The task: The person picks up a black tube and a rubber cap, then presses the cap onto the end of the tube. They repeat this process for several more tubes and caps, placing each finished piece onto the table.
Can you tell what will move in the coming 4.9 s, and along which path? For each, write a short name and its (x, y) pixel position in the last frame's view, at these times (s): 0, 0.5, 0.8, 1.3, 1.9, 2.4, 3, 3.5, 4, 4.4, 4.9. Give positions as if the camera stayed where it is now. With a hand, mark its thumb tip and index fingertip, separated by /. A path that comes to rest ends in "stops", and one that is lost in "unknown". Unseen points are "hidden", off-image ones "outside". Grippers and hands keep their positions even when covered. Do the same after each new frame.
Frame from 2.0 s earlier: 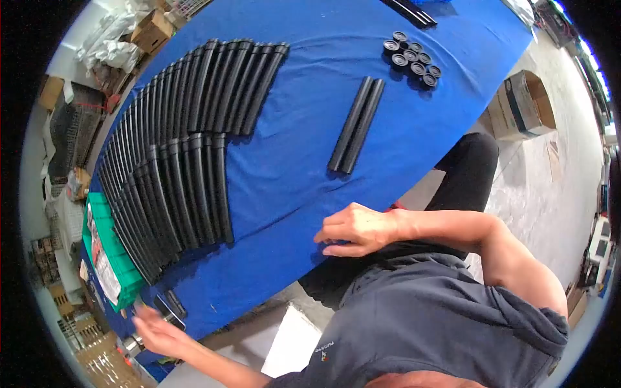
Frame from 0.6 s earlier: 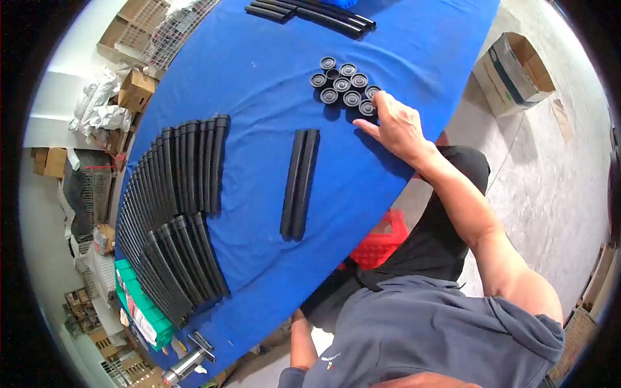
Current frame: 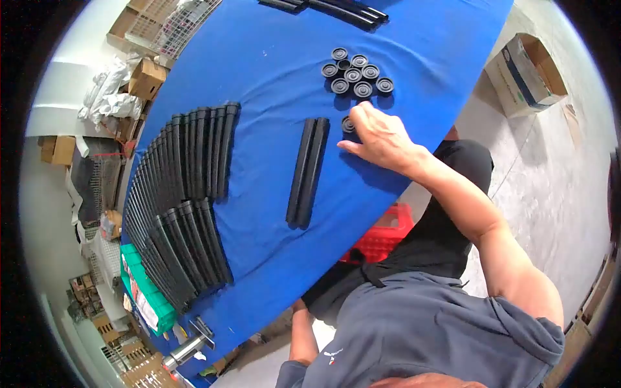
black plastic tube: (300, 172) (300, 172) (300, 172) (300, 172) (300, 172) (300, 172) (300, 172) (300, 172) (297, 174) (269, 235) (272, 236)
left hand: (280, 286)/(275, 285) (278, 282)/(272, 281) (279, 283)/(272, 282) (284, 288)/(277, 287) (289, 292)/(280, 290) (307, 307)/(307, 309) (317, 303)/(316, 302) (298, 196)/(273, 178) (287, 209)/(276, 193) (278, 261)/(263, 245) (281, 263)/(269, 248)
right hand: (344, 139)/(355, 125) (322, 199)/(336, 187) (324, 210)/(336, 201) (327, 210)/(339, 200) (326, 209)/(338, 198) (327, 208)/(337, 195) (326, 207)/(336, 197) (351, 140)/(345, 129) (349, 136)/(344, 126) (325, 214)/(308, 182) (308, 220)/(300, 186)

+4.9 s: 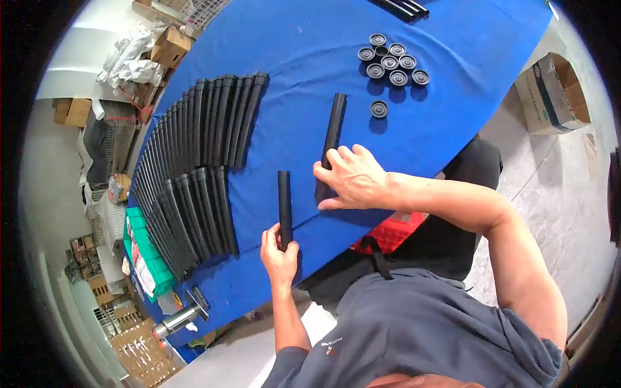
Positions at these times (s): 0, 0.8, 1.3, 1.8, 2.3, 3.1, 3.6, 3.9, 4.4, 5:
black plastic tube: (285, 213) (283, 206) (333, 209) (338, 206) (329, 197) (297, 223) (318, 219) (324, 217) (322, 206) (315, 200)
black plastic tube: (331, 145) (330, 114) stops
left hand: (291, 242)/(281, 226) (296, 242)/(280, 221) (314, 230)/(302, 206) (320, 240)/(315, 221) (319, 238)/(313, 217) (309, 224)/(294, 210) (321, 250)/(309, 228) (314, 250)/(310, 231) (319, 244)/(310, 221) (327, 244)/(331, 239)
right hand: (326, 201)/(323, 166) (324, 217)/(313, 176) (333, 233)/(313, 215) (338, 229)/(325, 216) (327, 219)/(325, 212) (327, 218)/(312, 206) (331, 231)/(305, 225) (333, 234)/(319, 227) (324, 224)/(313, 217) (316, 192)/(318, 199)

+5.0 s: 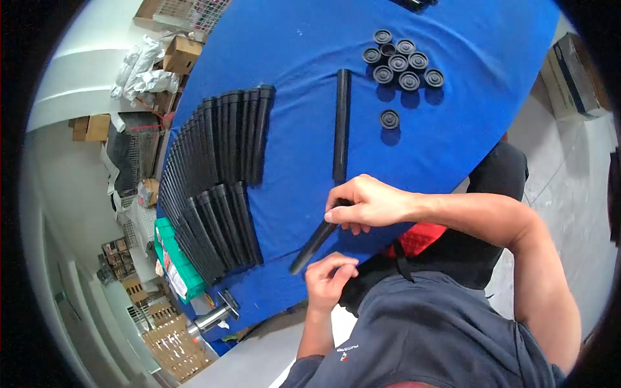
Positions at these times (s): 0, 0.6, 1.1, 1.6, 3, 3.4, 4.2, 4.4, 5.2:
black plastic tube: (321, 236) (272, 227) (261, 187) (281, 185) (295, 174) (294, 177) (295, 173) (296, 173) (302, 172)
round black rubber cap: (389, 119) (379, 121) (369, 123) (340, 156) (356, 150) (356, 146) (351, 156) (352, 155) (355, 162)
left hand: (344, 263)/(347, 257) (273, 227)/(278, 211) (271, 187)/(262, 168) (292, 180)/(288, 167) (291, 178)/(287, 165) (293, 184)/(284, 170) (287, 180)/(284, 165) (288, 180)/(284, 167) (290, 174)/(288, 163)
right hand: (328, 217)/(332, 220) (371, 135)/(374, 116) (375, 137)/(366, 122) (337, 175)/(327, 150) (340, 169)/(334, 148) (335, 166)/(336, 153) (338, 170)/(330, 151) (333, 171)/(336, 157) (341, 177)/(331, 157)

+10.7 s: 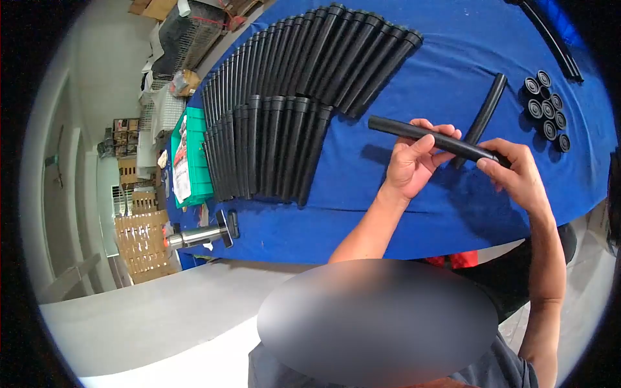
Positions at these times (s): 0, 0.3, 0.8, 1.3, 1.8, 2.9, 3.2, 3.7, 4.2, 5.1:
black plastic tube: (439, 140) (439, 142) (491, 67) (449, 147) (328, 36) hidden hidden hidden hidden hidden
black plastic tube: (482, 119) (482, 119) (482, 119) (482, 119) (482, 119) (482, 119) (482, 119) (469, 127) (413, 175) (442, 209)
round black rubber cap: (500, 159) (504, 161) (539, 147) (506, 150) (349, 6) hidden hidden hidden hidden hidden
round black rubber cap: (535, 109) (535, 109) (535, 109) (535, 109) (535, 109) (535, 109) (535, 109) (516, 125) (500, 128) (504, 129)
left hand: (427, 135)/(430, 125) (428, 143)/(430, 127) (443, 148)/(439, 139) (419, 151)/(430, 132) (329, 54)/(316, 43) (468, 124)/(461, 106) (473, 130)/(463, 110) (463, 153)/(464, 119) (407, 190)/(408, 167) (423, 224)/(423, 196)
right hand: (481, 167)/(479, 151) (482, 167)/(478, 154) (528, 124)/(519, 110) (503, 149)/(487, 132) (475, 154)/(481, 124) (503, 137)/(509, 119) (529, 126)/(542, 110) (514, 136)/(522, 115) (501, 140)/(504, 108) (458, 234)/(443, 205)

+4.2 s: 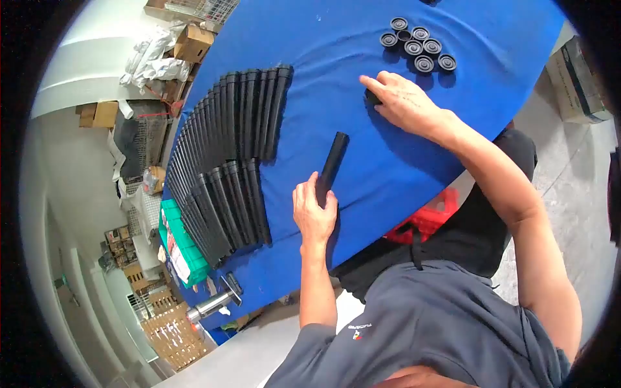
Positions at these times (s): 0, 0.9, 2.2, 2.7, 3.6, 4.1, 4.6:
black plastic tube: (327, 178) (350, 193) (305, 195) (345, 189) (355, 211) (353, 217) (350, 214)
left hand: (327, 192)/(317, 174) (347, 213)/(336, 191) (296, 208)/(300, 184) (347, 202)/(327, 182) (351, 229)/(344, 208) (339, 228)/(347, 220) (344, 232)/(345, 209)
right hand: (383, 105)/(366, 79) (362, 205)/(338, 190) (356, 206)/(334, 183) (366, 192)/(350, 180) (375, 218)/(341, 213) (369, 227)/(349, 221) (367, 226)/(344, 217)

